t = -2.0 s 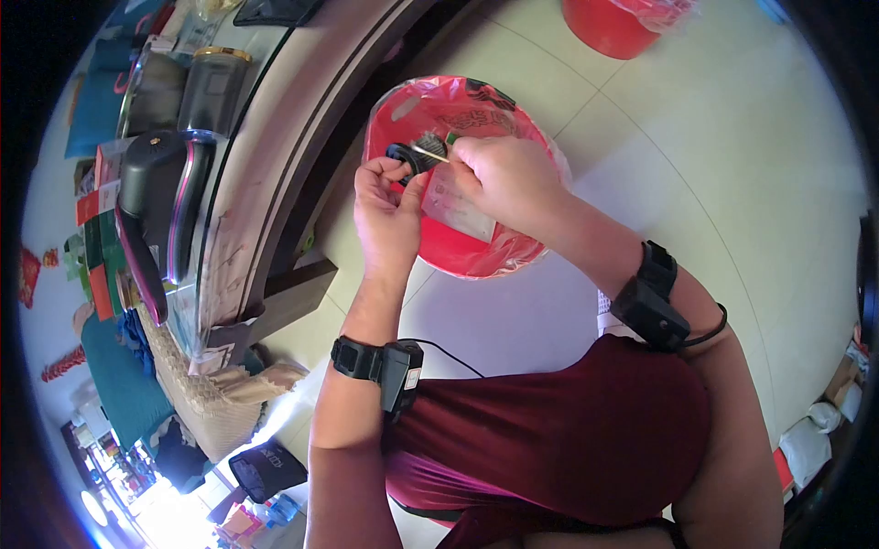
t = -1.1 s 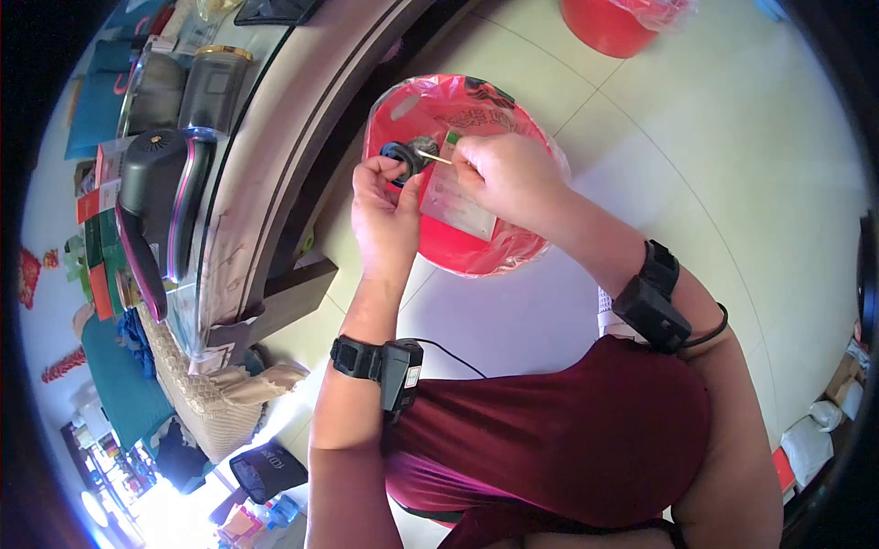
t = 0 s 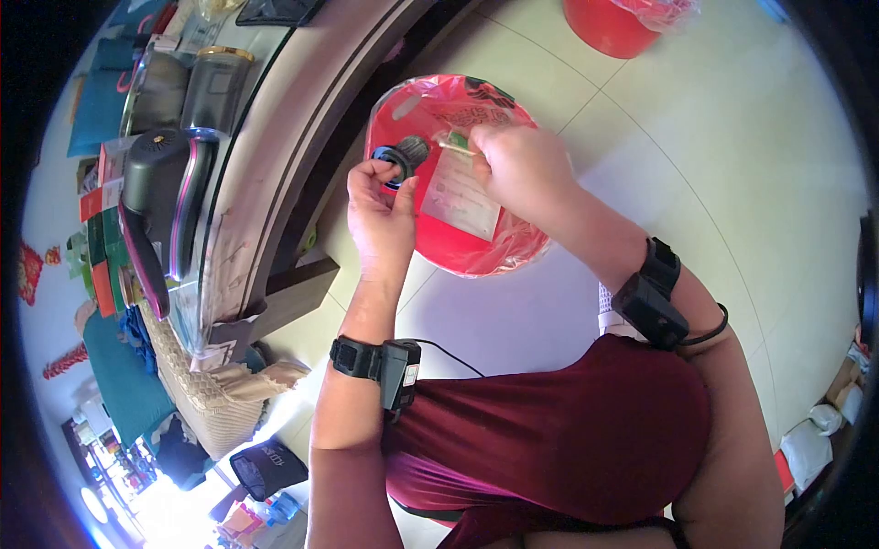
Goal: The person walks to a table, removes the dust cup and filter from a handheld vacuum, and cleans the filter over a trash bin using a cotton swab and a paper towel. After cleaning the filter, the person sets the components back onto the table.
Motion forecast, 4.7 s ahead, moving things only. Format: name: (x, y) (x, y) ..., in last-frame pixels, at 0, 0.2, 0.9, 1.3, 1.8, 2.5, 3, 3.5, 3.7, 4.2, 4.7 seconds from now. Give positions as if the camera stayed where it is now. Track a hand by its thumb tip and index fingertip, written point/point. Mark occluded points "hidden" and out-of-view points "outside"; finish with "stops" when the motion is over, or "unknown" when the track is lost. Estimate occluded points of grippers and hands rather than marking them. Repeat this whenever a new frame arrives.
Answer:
pleated vacuum filter with black rim: (402, 158) (403, 155) (401, 156) (406, 150) (418, 161) (419, 149) (414, 149) (410, 165) (410, 168) (334, 142) (330, 140)
left hand: (411, 181)/(387, 165) (413, 178)/(386, 162) (411, 178)/(382, 164) (418, 171)/(389, 159) (427, 180)/(399, 163) (420, 190)/(390, 160) (412, 177)/(390, 162) (423, 193)/(409, 178) (421, 192)/(400, 175) (355, 163)/(314, 156) (343, 165)/(321, 154)
right hand: (487, 156)/(487, 151) (486, 162)/(489, 162) (481, 147)/(487, 148) (493, 156)/(486, 151) (494, 152)/(488, 143) (474, 154)/(456, 130) (474, 153)/(457, 133) (471, 134)/(453, 84) (468, 108)/(451, 64) (314, 12)/(316, 0) outside

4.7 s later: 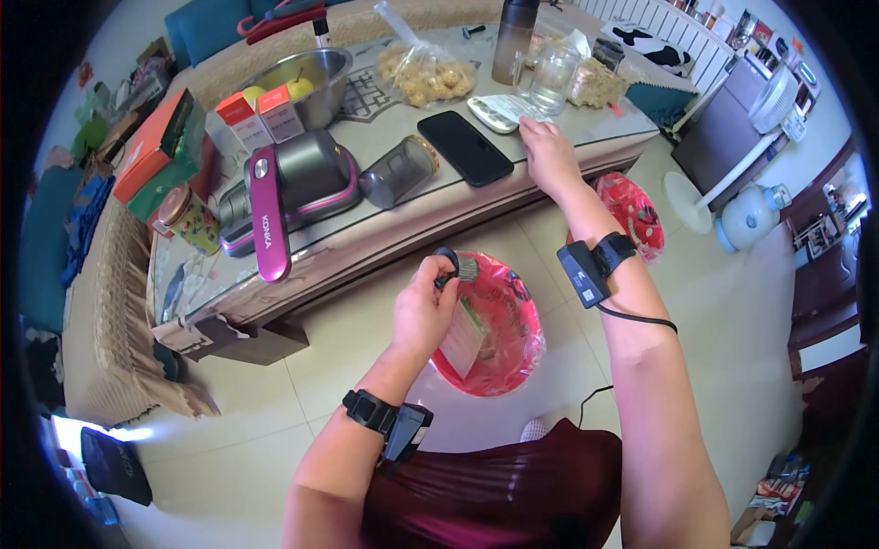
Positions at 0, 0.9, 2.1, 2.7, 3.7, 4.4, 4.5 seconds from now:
pleated vacuum filter with black rim: (457, 268) (480, 275) (460, 274) (460, 276) (466, 281) (485, 277) (502, 262)
wooden cotton swab: hidden hidden hidden hidden hidden (527, 275) (560, 254)
plastic packet of cotton swabs: (512, 110) (480, 258) (484, 265) (483, 275) (489, 276) (516, 261) (550, 240)
left hand: (455, 286)/(446, 271) (476, 272)/(477, 274) (477, 288)/(477, 285) (478, 292)/(474, 291) (485, 294)/(481, 291) (504, 277)/(503, 277) (513, 268)/(513, 264)
right hand: (531, 144)/(522, 130) (523, 290)/(512, 271) (492, 293)/(489, 281) (499, 293)/(493, 283) (500, 291)/(501, 282) (553, 256)/(546, 256) (586, 241)/(580, 239)

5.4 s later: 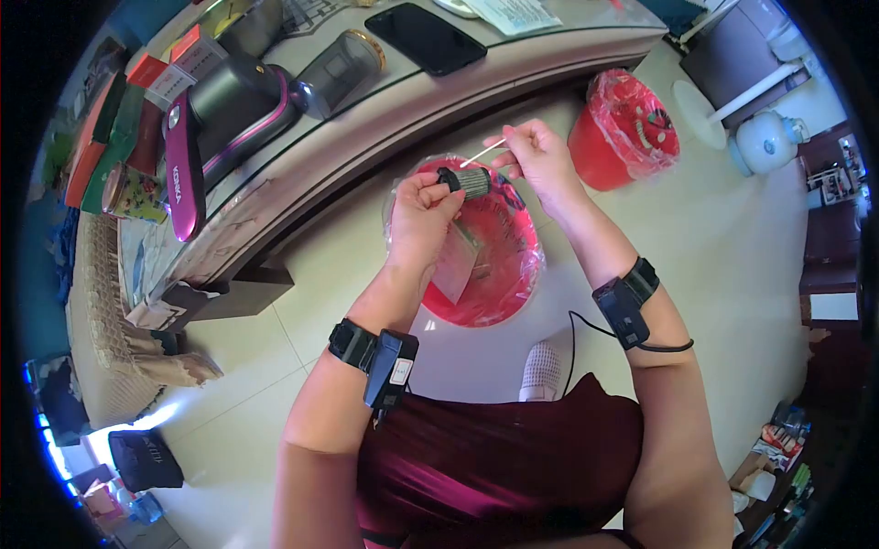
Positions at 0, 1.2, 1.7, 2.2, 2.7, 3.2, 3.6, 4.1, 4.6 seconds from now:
pleated vacuum filter with black rim: (466, 181) (441, 210) (441, 213) (437, 211) stops
wooden cotton swab: (483, 152) (470, 182) (466, 206) (456, 207) (455, 208) (453, 212) (461, 216) (454, 210) (452, 209)
left hand: (463, 194)/(439, 175) (430, 220)/(425, 194) (431, 224)/(424, 197) (430, 221)/(420, 196) (430, 220)/(414, 195) (435, 218)/(414, 194) (436, 219)/(415, 196) (433, 218)/(413, 196) (426, 212)/(404, 194)
right hand: (506, 123)/(507, 134) (470, 184)/(470, 183) (477, 202)/(472, 202) (473, 204)/(468, 205) (469, 202)/(466, 202) (470, 207)/(466, 208) (473, 210)/(470, 210) (467, 206)/(461, 207) (466, 208)/(461, 210)

